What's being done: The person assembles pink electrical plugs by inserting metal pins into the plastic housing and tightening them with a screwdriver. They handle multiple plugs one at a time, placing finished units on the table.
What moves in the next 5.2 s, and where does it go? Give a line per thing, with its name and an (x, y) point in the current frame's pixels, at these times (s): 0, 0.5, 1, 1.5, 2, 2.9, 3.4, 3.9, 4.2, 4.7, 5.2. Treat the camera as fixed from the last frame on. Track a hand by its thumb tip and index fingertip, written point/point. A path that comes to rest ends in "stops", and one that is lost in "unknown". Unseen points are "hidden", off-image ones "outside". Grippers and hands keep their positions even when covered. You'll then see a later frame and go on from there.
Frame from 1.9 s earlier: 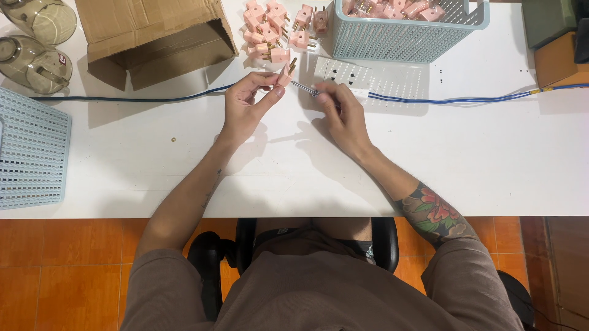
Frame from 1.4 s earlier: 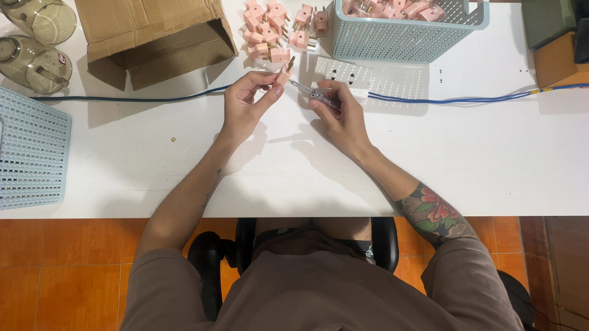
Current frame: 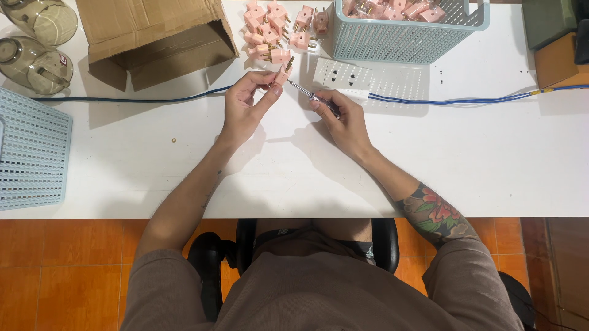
pink plug: (283, 74) (283, 75) (284, 75) (284, 76) (276, 65) (295, 88) (166, 69) hidden hidden hidden hidden
clear-handled screwdriver: (312, 96) (311, 96) (311, 98) (309, 99) (303, 109) (301, 118) stops
left hand: (279, 90)/(276, 79) (280, 89)/(277, 77) (280, 90)/(278, 76) (279, 91)/(279, 77) (270, 79)/(260, 65) (261, 89)/(260, 70) (242, 74)/(239, 58) (246, 79)/(243, 70) (244, 81)/(241, 76) (256, 86)/(247, 86) (267, 91)/(260, 92)
right hand: (315, 102)/(313, 99) (315, 98)/(309, 102) (309, 107)/(311, 100) (312, 102)/(308, 105) (307, 117)/(304, 107) (294, 96)/(295, 81) (170, 71)/(169, 68) (155, 54)/(161, 61) (150, 56)/(154, 63) (250, 89)/(241, 81) (294, 107)/(292, 91)

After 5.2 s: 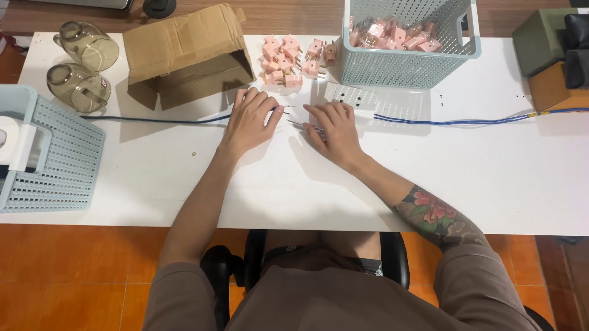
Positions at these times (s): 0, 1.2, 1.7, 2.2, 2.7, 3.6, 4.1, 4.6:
left hand: (282, 109)/(275, 110) (296, 125)/(292, 125) stops
right hand: (306, 123)/(305, 108) (306, 122)/(309, 120) stops

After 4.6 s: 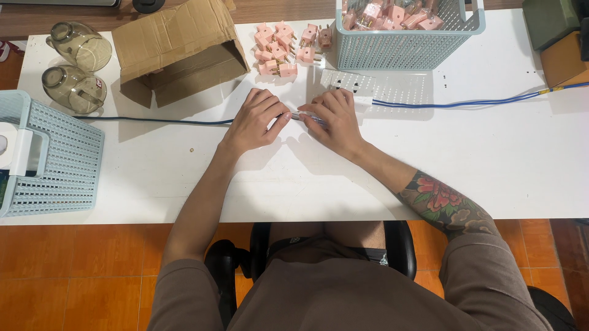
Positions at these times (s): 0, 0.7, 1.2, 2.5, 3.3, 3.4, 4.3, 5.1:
right hand: (301, 114)/(302, 109) (303, 113)/(304, 110) (299, 117)/(301, 107) (303, 113)/(306, 111) (308, 104)/(312, 100) (305, 106)/(309, 97) (304, 108)/(307, 107) (303, 109)/(305, 108)

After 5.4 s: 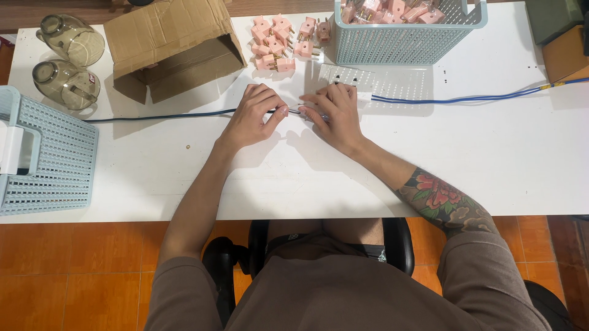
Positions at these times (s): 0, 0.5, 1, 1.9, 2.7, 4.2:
right hand: (301, 106)/(303, 101) (304, 103)/(306, 100) outside/(495, 292) (377, 268)/(376, 304) (407, 293)/(387, 301) outside/(533, 294)

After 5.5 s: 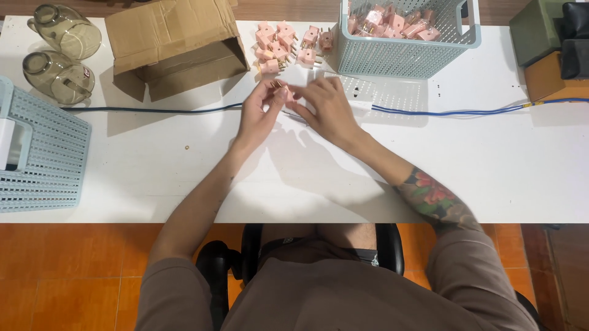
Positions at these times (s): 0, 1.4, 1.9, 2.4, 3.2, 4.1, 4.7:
clear-handled screwdriver: (296, 117) (327, 109) (323, 118) (324, 119) stops
pink plug: (284, 94) (286, 105) (289, 107) (289, 108) (291, 112) (300, 121) (300, 122)
left hand: (283, 91)/(286, 82) (293, 114)/(297, 91) (296, 115)/(298, 96) (296, 116)/(300, 99) (297, 121)/(301, 104) (308, 128)/(306, 115) (307, 129)/(306, 116)
right hand: (291, 103)/(290, 90) (329, 118)/(333, 109) (325, 126)/(326, 118) (325, 128)/(326, 120) (322, 132)/(322, 123) (325, 126)/(329, 116) (323, 129)/(326, 116)

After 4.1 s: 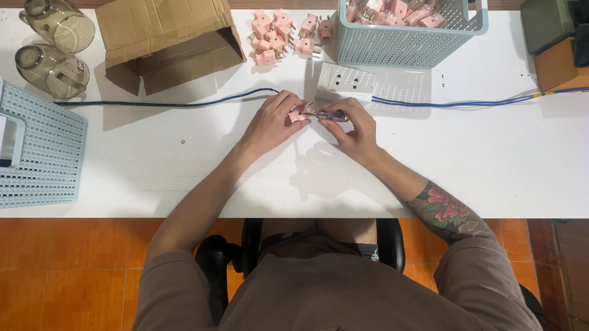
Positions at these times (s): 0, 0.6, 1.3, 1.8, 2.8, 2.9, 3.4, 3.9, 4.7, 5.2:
clear-handled screwdriver: (323, 115) (322, 116) (316, 117) (308, 105) (301, 107) (301, 107) (303, 106) (302, 107) (305, 104) (308, 105)
left hand: (305, 121)/(302, 108) (305, 122)/(303, 108) (312, 131)/(307, 116) (309, 130)/(304, 119) (309, 130)/(299, 123) (309, 129)/(300, 123) (308, 128)/(300, 123) (308, 126)/(302, 120) (309, 128)/(298, 122) (308, 127)/(305, 114)
right hand: (321, 120)/(326, 109) (320, 122)/(322, 108) (317, 123)/(316, 106) (305, 104)/(300, 88) (298, 106)/(292, 90) (298, 107)/(291, 91) (300, 105)/(293, 86) (297, 109)/(293, 88) (298, 105)/(299, 85) (306, 103)/(303, 89)

